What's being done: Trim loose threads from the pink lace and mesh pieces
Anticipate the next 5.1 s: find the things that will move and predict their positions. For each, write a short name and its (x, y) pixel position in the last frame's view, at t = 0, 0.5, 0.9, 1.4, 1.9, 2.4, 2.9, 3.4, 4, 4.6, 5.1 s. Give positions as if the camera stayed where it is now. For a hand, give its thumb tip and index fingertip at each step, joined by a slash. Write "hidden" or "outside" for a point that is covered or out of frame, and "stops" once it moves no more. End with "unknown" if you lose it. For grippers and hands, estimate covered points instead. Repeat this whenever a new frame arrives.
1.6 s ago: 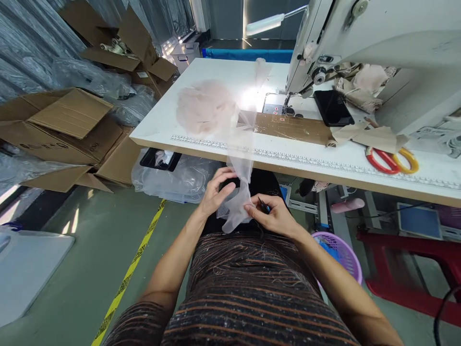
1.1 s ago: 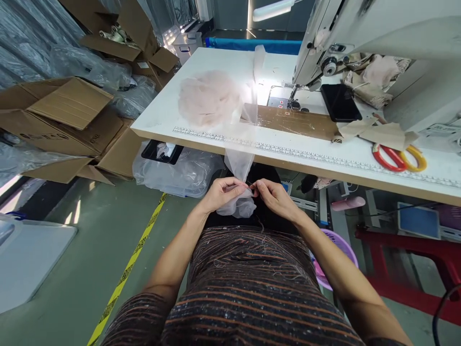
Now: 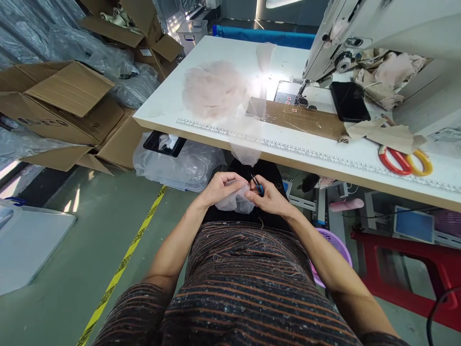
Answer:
blue-handled thread snips: (258, 185) (268, 170) (281, 196) (273, 217) (255, 180) (255, 182) (264, 181) (273, 177) (271, 227) (252, 179) (248, 177)
strip of linked sheer pink mesh pieces: (249, 121) (250, 121) (255, 135) (256, 136) (255, 125) (256, 123) (256, 123) (256, 123) (261, 131) (259, 121) (258, 118)
bunch of sheer pink mesh pieces: (236, 198) (239, 194) (238, 197) (245, 206) (241, 199) (239, 197) (238, 199) (242, 197) (240, 197) (239, 202) (236, 202)
left hand: (248, 184)/(247, 187) (246, 198)/(248, 192) (226, 163)/(252, 168) (260, 188)/(259, 180) (253, 187)/(251, 187) (253, 184)/(247, 187) (254, 187)/(249, 190) (244, 189)/(245, 177) (207, 150)/(256, 160) (247, 184)/(244, 184) (246, 184)/(246, 186)
right hand: (244, 194)/(252, 193) (252, 168)/(252, 164) (260, 195)/(261, 201) (263, 222)/(259, 223) (255, 177)/(254, 192) (258, 181)/(254, 193) (253, 185)/(256, 191) (257, 175)/(258, 178) (257, 235)/(267, 240) (257, 175)/(249, 190) (248, 173)/(247, 188)

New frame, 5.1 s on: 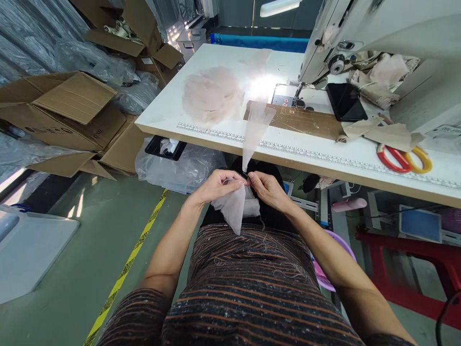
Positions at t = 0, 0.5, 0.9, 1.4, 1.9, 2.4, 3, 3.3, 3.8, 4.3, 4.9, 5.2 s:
blue-handled thread snips: (248, 178) (245, 181) (254, 188) (271, 190) (284, 179) (268, 184) (267, 196) (250, 182) (248, 182) (255, 186) (274, 185) (281, 176)
strip of linked sheer pink mesh pieces: (256, 120) (257, 119) (257, 119) (257, 117) (258, 121) (258, 125) (252, 126) (252, 124) (253, 122) (253, 122) (254, 120) (254, 133)
bunch of sheer pink mesh pieces: (237, 203) (238, 201) (237, 200) (242, 206) (239, 189) (240, 191) (243, 202) (240, 202) (240, 201) (238, 204) (242, 203) (241, 192)
left hand: (246, 185)/(246, 187) (245, 189)/(238, 195) (247, 188)/(246, 192) (252, 176)/(245, 171) (260, 206)/(262, 217) (265, 212)/(269, 223) (250, 186)/(245, 189) (244, 187)/(242, 187) (244, 186)/(241, 189) (244, 188)/(243, 192) (248, 156)/(240, 162) (266, 201)/(261, 203)
right hand: (247, 174)/(247, 189) (245, 182)/(248, 194) (239, 193)/(250, 194) (260, 187)/(265, 192) (273, 173)/(263, 169) (257, 183)/(258, 179) (253, 195)/(250, 196) (252, 177)/(252, 193) (248, 180)/(252, 193) (241, 192)/(248, 193) (262, 181)/(263, 186) (273, 171)/(262, 180)

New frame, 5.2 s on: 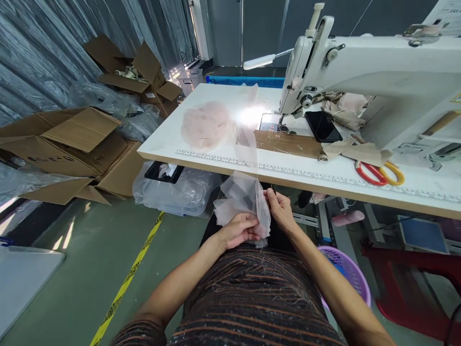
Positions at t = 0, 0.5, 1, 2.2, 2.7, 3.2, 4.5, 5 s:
blue-handled thread snips: (274, 194) (266, 213) (251, 201) (255, 215) (265, 191) (263, 245) (240, 191) (237, 191)
strip of linked sheer pink mesh pieces: (246, 157) (248, 155) (245, 155) (244, 154) (245, 154) (255, 160) (256, 153) (254, 152)
bunch of sheer pink mesh pieces: (238, 211) (242, 222) (242, 225) (238, 225) (242, 224) (237, 219) stops
left hand: (262, 219)/(258, 222) (241, 197)/(238, 187) (248, 208)/(244, 209) (244, 207)/(244, 210) (252, 232)/(252, 219) (223, 189)/(250, 186) (238, 197)/(236, 196) (235, 195)/(233, 197)
right hand: (266, 190)/(257, 199) (252, 213)/(251, 217) (257, 200)/(253, 211) (240, 223)/(252, 224) (248, 189)/(249, 189) (250, 254)/(253, 259) (241, 190)/(242, 204) (238, 190)/(240, 203)

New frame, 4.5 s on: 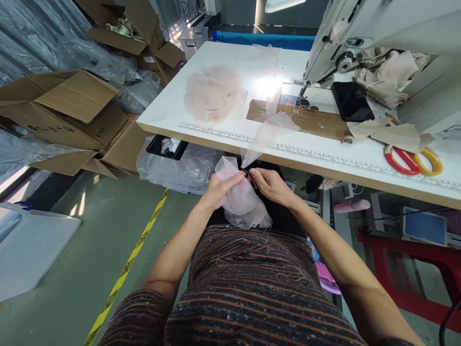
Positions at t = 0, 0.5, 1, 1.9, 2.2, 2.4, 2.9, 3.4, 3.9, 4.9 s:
blue-handled thread snips: (247, 171) (244, 171) (244, 172) (273, 194) (284, 180) (280, 182) (273, 207) (252, 180) (248, 181) (281, 185)
strip of linked sheer pink mesh pieces: (269, 129) (268, 127) (269, 126) (267, 127) (277, 137) (280, 142) (268, 133) (264, 129) (263, 126) (263, 138)
bunch of sheer pink mesh pieces: (241, 199) (240, 199) (241, 200) (240, 193) (240, 193) (240, 193) (253, 218) (247, 207) (245, 207) (251, 214)
left hand: (245, 177)/(243, 177) (242, 176)/(239, 178) (242, 175)/(240, 176) (249, 168)/(243, 172) (271, 207)/(263, 216) (277, 225)/(266, 223) (255, 192)/(251, 195) (250, 188)/(247, 189) (247, 186)/(245, 190) (264, 195)/(259, 201)
right hand: (249, 171)/(248, 185) (246, 170)/(246, 184) (244, 171)/(248, 187) (262, 194)/(267, 197) (265, 178)/(271, 178) (267, 178)/(269, 181) (254, 206)/(253, 209) (251, 177)/(252, 192) (249, 182)/(255, 195) (262, 183)/(268, 181)

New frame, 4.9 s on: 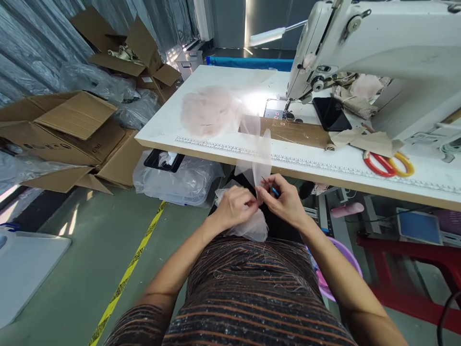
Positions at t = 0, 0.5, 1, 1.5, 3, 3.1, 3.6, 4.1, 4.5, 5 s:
blue-handled thread snips: (274, 191) (266, 207) (255, 193) (245, 186) (280, 187) (275, 187) (268, 211) (253, 192) (248, 190) (251, 197)
strip of linked sheer pink mesh pieces: (254, 149) (247, 147) (244, 143) (243, 140) (249, 148) (252, 145) (251, 144) (248, 141) stops
bunch of sheer pink mesh pieces: (247, 221) (248, 221) (246, 216) (242, 214) (243, 209) (243, 209) (250, 217) (246, 215) (244, 213) (242, 214)
left hand: (259, 202)/(255, 208) (250, 187)/(254, 182) (247, 196)/(244, 198) (245, 194)/(242, 197) (264, 208)/(257, 213) (270, 223)/(260, 228) (254, 195)/(256, 194) (248, 198)/(248, 199) stops
right hand: (256, 190)/(262, 188) (252, 208)/(254, 213) (256, 194)/(255, 208) (245, 186)/(252, 200) (259, 189)/(264, 185) (258, 188)/(264, 183) (257, 212)/(252, 217) (254, 190)/(259, 206) (249, 188)/(253, 202) (246, 200)/(253, 210)

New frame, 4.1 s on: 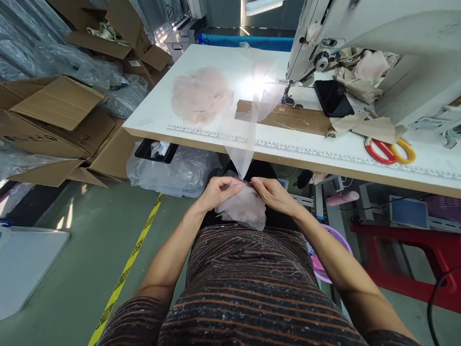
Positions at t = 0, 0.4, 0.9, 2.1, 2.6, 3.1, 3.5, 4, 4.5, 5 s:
blue-handled thread snips: (250, 183) (245, 180) (249, 187) (264, 193) (253, 181) (240, 176) (239, 180) (260, 200) (272, 169) (268, 192)
strip of linked sheer pink mesh pieces: (245, 129) (244, 128) (243, 127) (267, 129) (264, 136) (261, 134) (262, 132) (262, 132) (272, 130) (263, 131)
left hand: (245, 189)/(245, 189) (244, 187)/(243, 190) (244, 186)/(242, 191) (232, 178)/(226, 164) (243, 187)/(240, 189) (240, 187)/(240, 189) (240, 186)/(236, 192) (247, 186)/(245, 183) (264, 193)/(259, 198) (244, 180)/(251, 178)
right hand: (251, 180)/(256, 196) (246, 179)/(250, 193) (243, 190)/(250, 200) (247, 193)/(252, 201) (255, 180)/(252, 197) (241, 177)/(244, 191) (239, 181)/(247, 194) (246, 208)/(255, 208) (250, 173)/(257, 168) (250, 195)/(249, 200)

